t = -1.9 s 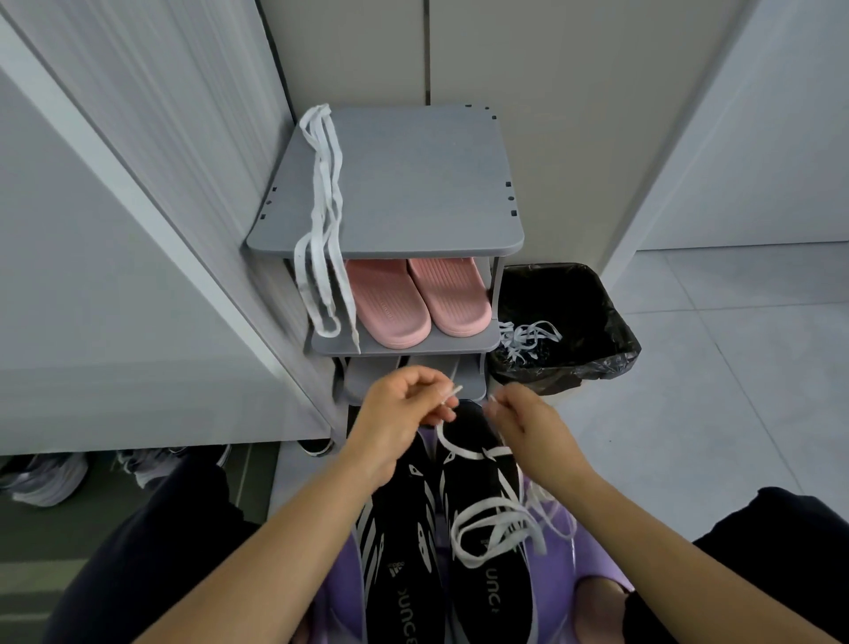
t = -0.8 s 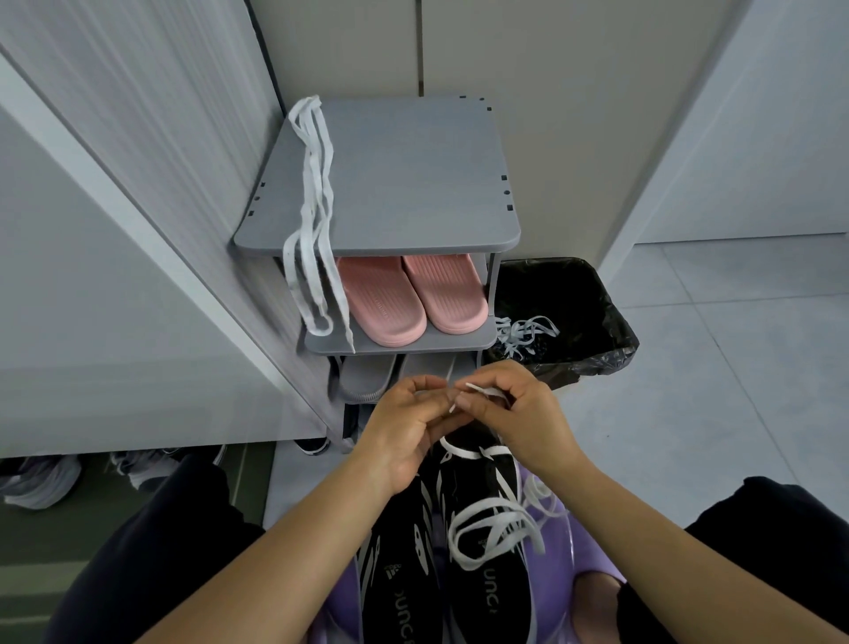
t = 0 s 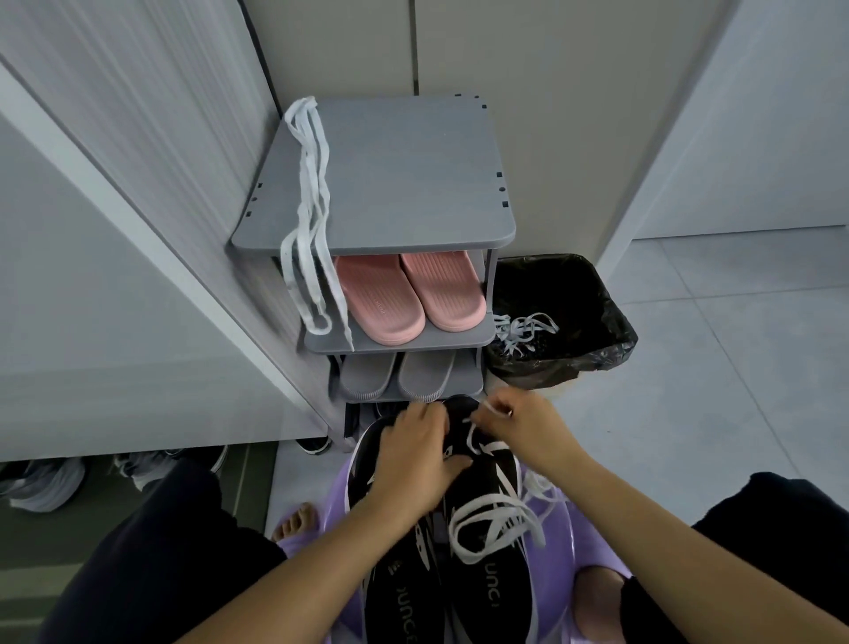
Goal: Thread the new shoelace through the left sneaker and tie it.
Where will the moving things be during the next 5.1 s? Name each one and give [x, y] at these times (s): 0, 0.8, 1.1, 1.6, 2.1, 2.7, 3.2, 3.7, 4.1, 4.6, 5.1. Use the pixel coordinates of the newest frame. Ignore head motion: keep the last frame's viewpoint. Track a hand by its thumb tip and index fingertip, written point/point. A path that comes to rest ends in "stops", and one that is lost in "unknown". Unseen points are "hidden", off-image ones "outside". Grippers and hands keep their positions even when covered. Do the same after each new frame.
white flat shoelace: [501, 511] [488, 518] [487, 517] [486, 520] [487, 517] [490, 509] [508, 500] [507, 494] [502, 488] [494, 459] [459, 414]
black sneaker with white stripes: [487, 528] [485, 526] [485, 525] [485, 528] [484, 531] [484, 531] [484, 531] [487, 532] [488, 534] [477, 534] [486, 547]
left hand: [473, 454]/[450, 433] [444, 453]/[445, 441] [451, 459]/[449, 447] [406, 401]/[416, 405] [440, 399]/[447, 403] [469, 389]/[490, 395] [481, 418]/[495, 433] [436, 384]/[457, 399] [441, 387]/[445, 406] [433, 375]/[454, 395] [467, 383]/[477, 369]
right hand: [475, 403]/[484, 416] [454, 445]/[459, 443] [452, 448]/[461, 455] [459, 463]/[454, 448] [437, 421]/[430, 423] [441, 355]/[432, 351] [484, 318]/[475, 311] [458, 372]/[453, 378] [446, 390]/[437, 400] [471, 353]/[481, 351] [442, 429]/[450, 444]

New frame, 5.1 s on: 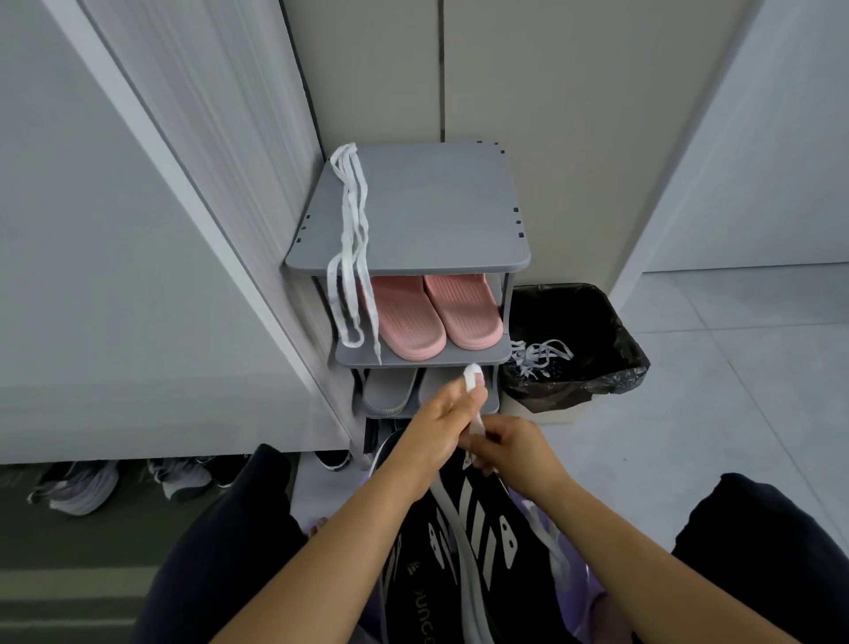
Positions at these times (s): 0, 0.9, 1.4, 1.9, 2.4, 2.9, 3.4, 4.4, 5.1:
white flat shoelace: [478, 422] [523, 481] [526, 479] [533, 486] [491, 448] [536, 506] [487, 385] [489, 415] [507, 395]
left hand: [485, 391]/[494, 381] [469, 457]/[473, 448] [511, 446]/[509, 401] [482, 425]/[487, 436] [468, 414]/[480, 423] [499, 495]/[478, 437] [497, 459]/[476, 415] [514, 489]/[485, 412] [522, 438]/[528, 438]
right hand: [461, 437]/[468, 450] [494, 337]/[486, 345] [495, 332]/[485, 340] [470, 418]/[494, 446] [483, 471]/[498, 448] [459, 441]/[481, 452] [488, 320]/[481, 335] [469, 434]/[484, 449] [497, 318]/[486, 334]

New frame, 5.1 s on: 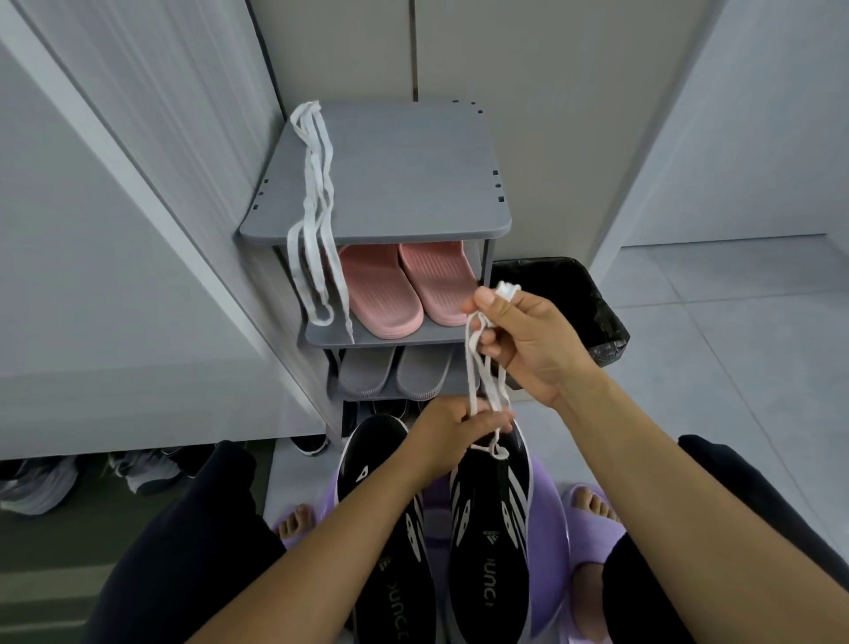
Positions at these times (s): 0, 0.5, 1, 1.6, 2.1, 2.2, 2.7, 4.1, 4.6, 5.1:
white flat shoelace: [488, 372] [475, 394] [463, 397] [474, 431] [461, 470] [460, 470] [456, 462] [462, 465] [461, 465] [461, 458]
left hand: [504, 416]/[510, 416] [485, 384]/[493, 402] [479, 469]/[453, 393] [449, 436]/[444, 439] [447, 447]/[431, 445] [452, 440]/[436, 444] [444, 432]/[434, 405] [438, 445]/[451, 432] [444, 452]/[446, 447] [439, 440]/[424, 455]
right hand: [477, 290]/[465, 307] [454, 435]/[473, 435] [442, 408]/[440, 421] [494, 396]/[484, 411] [480, 460]/[481, 447] [478, 469]/[478, 465] [477, 449]/[478, 449] [487, 460]/[493, 465] [479, 455]/[490, 465] [492, 450]/[499, 458]

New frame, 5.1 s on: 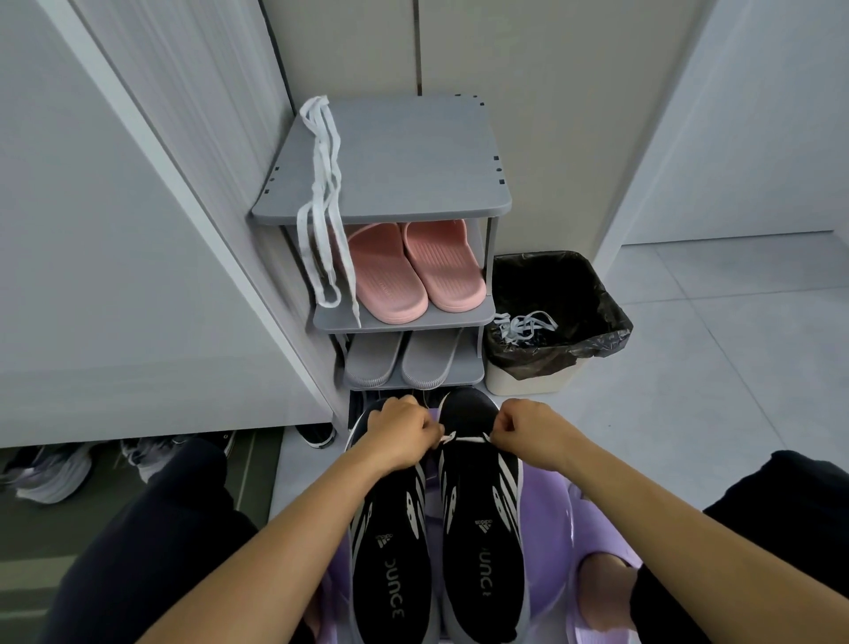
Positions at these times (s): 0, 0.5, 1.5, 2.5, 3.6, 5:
white flat shoelace: [464, 438] [452, 438] [454, 438] [485, 427] [474, 437] [465, 438]
left hand: [443, 421]/[428, 437] [446, 421]/[448, 422] [449, 419]/[448, 419] [465, 384]/[475, 361] [454, 352]/[454, 350] [475, 382]/[474, 380]
right hand: [495, 430]/[502, 437] [456, 435]/[456, 418] [461, 428]/[463, 439] [484, 375]/[475, 369] [469, 359]/[462, 357] [467, 371]/[476, 391]

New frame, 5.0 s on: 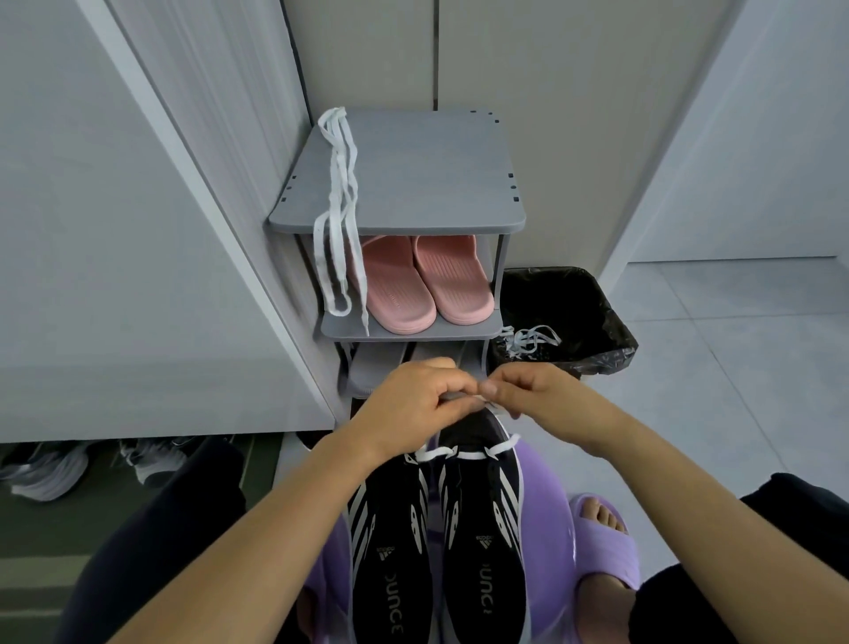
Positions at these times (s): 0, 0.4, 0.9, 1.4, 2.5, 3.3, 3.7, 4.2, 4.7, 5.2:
white flat shoelace: [472, 453] [466, 450] [467, 450] [474, 454] [451, 455] stops
left hand: [484, 396]/[483, 394] [449, 371]/[448, 386] [445, 384]/[447, 403] [468, 409]/[463, 403] [440, 470]/[444, 458] [442, 468]/[446, 456] [444, 466]/[447, 463] [442, 469]/[445, 461] [453, 464]/[448, 458] [448, 466]/[450, 454]
right hand: [476, 385]/[484, 405] [526, 375]/[523, 371] [511, 384]/[504, 376] [462, 415]/[460, 423] [456, 461]/[458, 468] [459, 462]/[458, 467] [457, 460]/[458, 466] [455, 465]/[456, 472] [459, 460]/[455, 467] [461, 462]/[464, 470]

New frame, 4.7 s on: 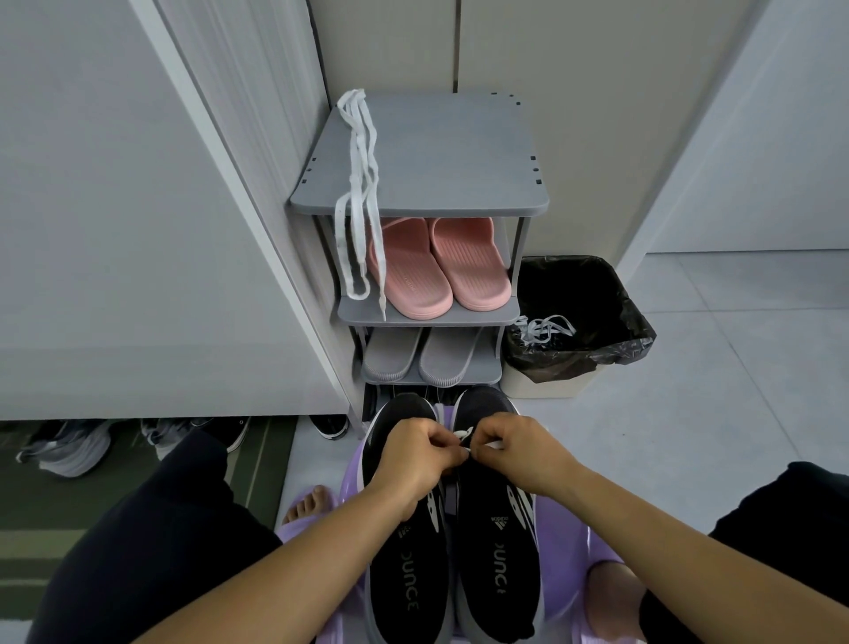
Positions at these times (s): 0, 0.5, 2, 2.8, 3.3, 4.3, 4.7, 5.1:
white flat shoelace: [464, 440] [467, 440] [470, 444] [461, 440] [450, 439] [402, 430] [479, 443] [476, 439]
left hand: [469, 449]/[464, 443] [464, 451]/[466, 439] [462, 441]/[462, 431] [432, 413]/[437, 400] [374, 390]/[370, 391] [287, 389]/[298, 392] [458, 434]/[460, 422] [456, 447]/[453, 442]
right hand: [474, 445]/[471, 452] [476, 447]/[480, 455] [483, 436]/[474, 443] [496, 421]/[485, 427] [491, 436]/[498, 450] [501, 451]/[499, 439] [502, 444]/[501, 439] [500, 428]/[496, 431]

